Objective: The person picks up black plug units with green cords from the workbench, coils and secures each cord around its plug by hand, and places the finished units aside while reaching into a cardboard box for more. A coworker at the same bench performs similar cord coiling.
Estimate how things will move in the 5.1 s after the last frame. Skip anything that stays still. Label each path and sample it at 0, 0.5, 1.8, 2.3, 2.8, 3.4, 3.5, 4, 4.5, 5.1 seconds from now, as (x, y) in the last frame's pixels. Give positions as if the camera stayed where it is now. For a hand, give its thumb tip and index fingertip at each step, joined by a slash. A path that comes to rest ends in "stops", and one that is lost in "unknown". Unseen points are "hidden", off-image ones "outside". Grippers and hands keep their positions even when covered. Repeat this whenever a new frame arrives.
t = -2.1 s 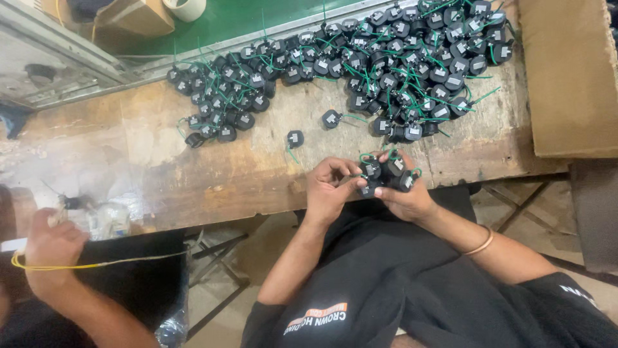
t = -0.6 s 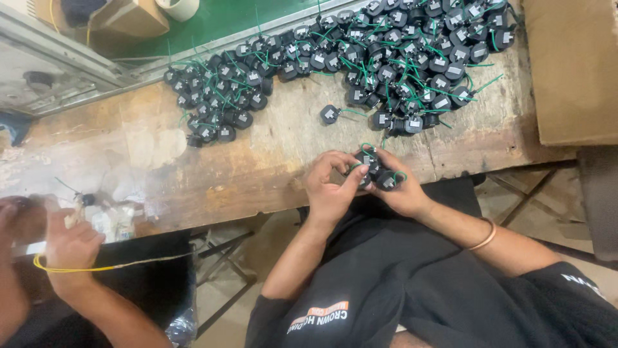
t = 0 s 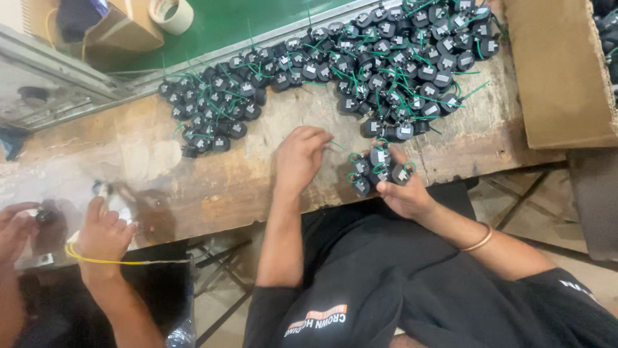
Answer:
bunch of black plug units with green cords: (380, 170) (382, 177) (568, 108) hidden hidden hidden hidden hidden hidden hidden
black plug unit with green cord: (354, 150) (384, 178) hidden hidden hidden hidden hidden hidden hidden hidden
small cluster of black plug units: (246, 93) (246, 93) (246, 93) (246, 93) (246, 93) (275, 87) (294, 106) (327, 149) stops
cluster of black plug units: (198, 111) (198, 111) (198, 111) (198, 111) (198, 111) (198, 111) (198, 111) (198, 111) (243, 111) (285, 118)
left hand: (322, 146)/(328, 133) (369, 173)/(376, 164) (311, 162)/(305, 156) (320, 158)/(312, 147) (307, 142)/(297, 132) (295, 85)/(272, 58) (309, 102)/(283, 72) (292, 127)/(280, 113) (227, 86)/(201, 65) (228, 145)/(225, 139)
right hand: (381, 185)/(378, 140) (375, 193)/(367, 152) (527, 152)/(571, 83) unknown

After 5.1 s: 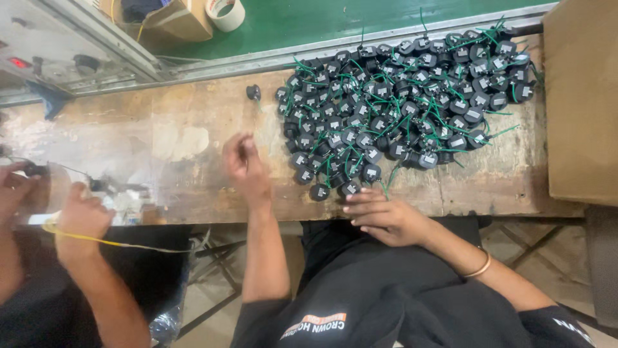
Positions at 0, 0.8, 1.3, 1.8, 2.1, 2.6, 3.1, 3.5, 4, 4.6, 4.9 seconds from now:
bunch of black plug units with green cords: hidden hidden (378, 230) (377, 235) (401, 224) (380, 227) (372, 236) (384, 232) (381, 232) (392, 238) (403, 240)
black plug unit with green cord: hidden (305, 180) (305, 180) (305, 180) (301, 180) (368, 223) (371, 237) hidden hidden hidden hidden
black plug unit with green cord: hidden (299, 159) (299, 159) (299, 159) (299, 159) (299, 159) (299, 159) (299, 159) (299, 159) (299, 159) (293, 178)
left hand: (252, 141)/(251, 135) (308, 200)/(313, 191) (377, 217)/(383, 215) (381, 223)/(367, 223) (311, 180)/(302, 174) (370, 218)/(363, 212) (378, 235)/(360, 224) (319, 189)/(324, 178) (368, 217)/(364, 215) (327, 187)/(316, 181) (304, 181)/(292, 175)
right hand: (365, 228)/(356, 223) (395, 232)/(387, 221) (376, 246)/(367, 214) (373, 244)/(374, 227) (385, 228)/(385, 212) (377, 239)/(376, 200) (371, 246)/(369, 227) (373, 242)/(367, 220) (369, 251)/(365, 221) (367, 254)/(381, 237) (376, 250)/(391, 239)

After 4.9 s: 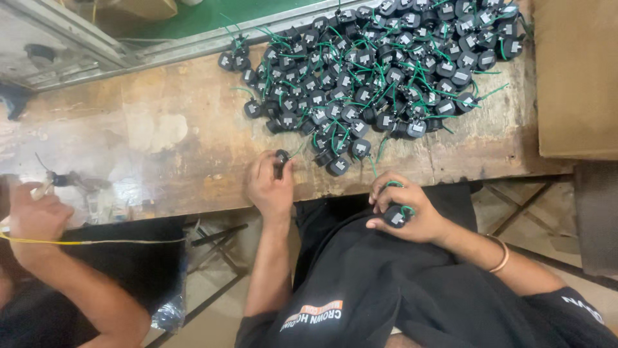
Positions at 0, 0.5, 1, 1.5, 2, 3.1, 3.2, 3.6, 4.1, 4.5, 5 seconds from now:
bunch of black plug units with green cords: (396, 213) (391, 209) (384, 201) (402, 202) (406, 186) (416, 170) (417, 169) (413, 166) (399, 181) (399, 188) hidden
black plug unit with green cord: (280, 159) (375, 203) (372, 201) hidden hidden hidden hidden hidden hidden hidden hidden
black plug unit with green cord: hidden hidden hidden hidden hidden (281, 165) (286, 167) (311, 183) (379, 199) (375, 205) hidden
left hand: (293, 162)/(279, 157) (369, 194)/(371, 192) (370, 196)/(355, 186) (341, 155)/(331, 143) (295, 152)/(290, 148) (285, 158)/(281, 155) (280, 158)/(276, 153) (300, 184)/(297, 183) (364, 197)/(352, 189) (378, 201)/(360, 189) (313, 143)/(314, 133)
right hand: (370, 225)/(384, 213) (375, 226)/(369, 184) (380, 202)/(375, 181) (382, 218)/(376, 193) (404, 200)/(391, 172) (429, 173)/(413, 153) (432, 174)/(418, 152) (421, 183)/(417, 150) (394, 198)/(399, 164) (389, 205)/(398, 174) unknown

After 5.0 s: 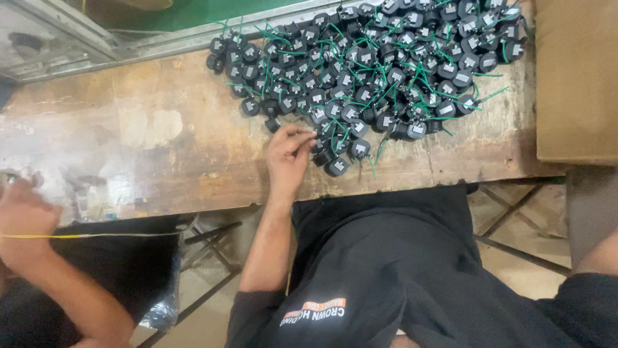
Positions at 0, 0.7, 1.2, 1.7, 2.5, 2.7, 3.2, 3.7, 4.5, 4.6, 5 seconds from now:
bunch of black plug units with green cords: hidden (375, 204) (376, 214) (381, 205) (362, 210) (378, 205) (378, 196) (375, 202) (382, 196) (400, 189) (397, 195)
black plug unit with green cord: hidden (306, 144) (306, 144) (303, 154) (363, 210) hidden hidden hidden hidden hidden hidden
black plug unit with green cord: hidden (323, 158) (323, 158) (323, 158) (323, 158) (323, 157) (374, 193) (369, 202) hidden hidden hidden
black plug unit with green cord: hidden hidden hidden hidden hidden hidden hidden (316, 118) (316, 118) (316, 118) (310, 142)
left hand: (310, 141)/(311, 131) (365, 191)/(373, 191) (375, 204)/(358, 193) (307, 158)/(303, 150) (356, 203)/(340, 187) (323, 176)/(318, 156) (354, 197)/(358, 196) (358, 197)/(358, 192) (366, 196)/(352, 190) (327, 159)/(319, 157) (308, 149)/(313, 144)

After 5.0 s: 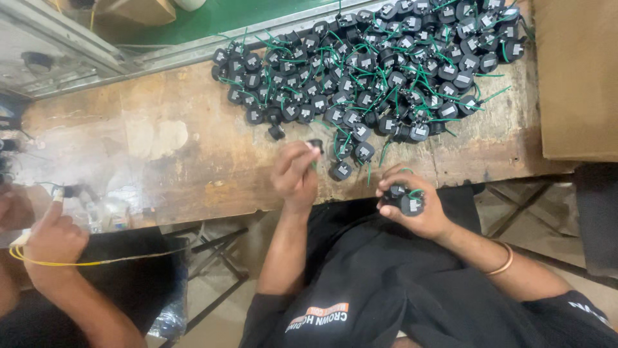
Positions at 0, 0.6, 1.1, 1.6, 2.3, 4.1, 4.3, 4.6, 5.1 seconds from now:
bunch of black plug units with green cords: (403, 198) (387, 212) (408, 187) (397, 187) (391, 183) hidden hidden hidden hidden
black plug unit with green cord: (314, 148) (372, 211) hidden hidden hidden hidden hidden hidden hidden
black plug unit with green cord: (305, 113) (305, 113) (306, 126) (379, 198) (373, 192) hidden hidden hidden hidden
black plug unit with green cord: (341, 170) (341, 170) (341, 170) (341, 170) (341, 170) (341, 170) (341, 170) (318, 161) (342, 178)
left hand: (312, 154)/(316, 149) (380, 201)/(369, 196) (300, 124)/(299, 116) (362, 179)/(363, 173) (360, 198)/(356, 192) (338, 161)/(330, 141) (330, 163)/(317, 137) (314, 163)/(288, 139) (330, 163)/(328, 149)
right hand: (382, 211)/(384, 189) (372, 221)/(371, 202) (399, 199)/(393, 173) (390, 200)/(381, 175) (387, 194)/(382, 171) unknown

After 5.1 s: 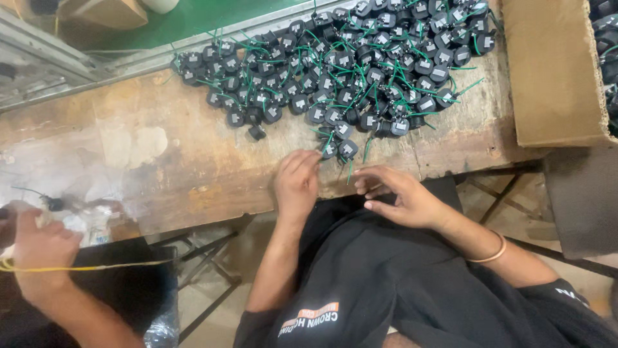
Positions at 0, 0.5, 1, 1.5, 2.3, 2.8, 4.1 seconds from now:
black plug unit with green cord: (327, 177) (354, 194) (356, 199) (369, 196) (364, 195) hidden hidden
black plug unit with green cord: (328, 150) (328, 150) (328, 150) (319, 140) (356, 192) (363, 200) (372, 192)
left hand: (316, 162)/(312, 148) (349, 179)/(351, 171) (354, 188)/(339, 184) (330, 134)/(325, 125) (363, 188)/(351, 184) (321, 147)/(335, 135) (348, 198)/(349, 191)
right hand: (368, 204)/(356, 174) (354, 212)/(341, 189) (355, 205)/(350, 184) (364, 199)/(355, 186) (362, 201)/(360, 188) (359, 210)/(344, 189) (359, 209)/(356, 183)

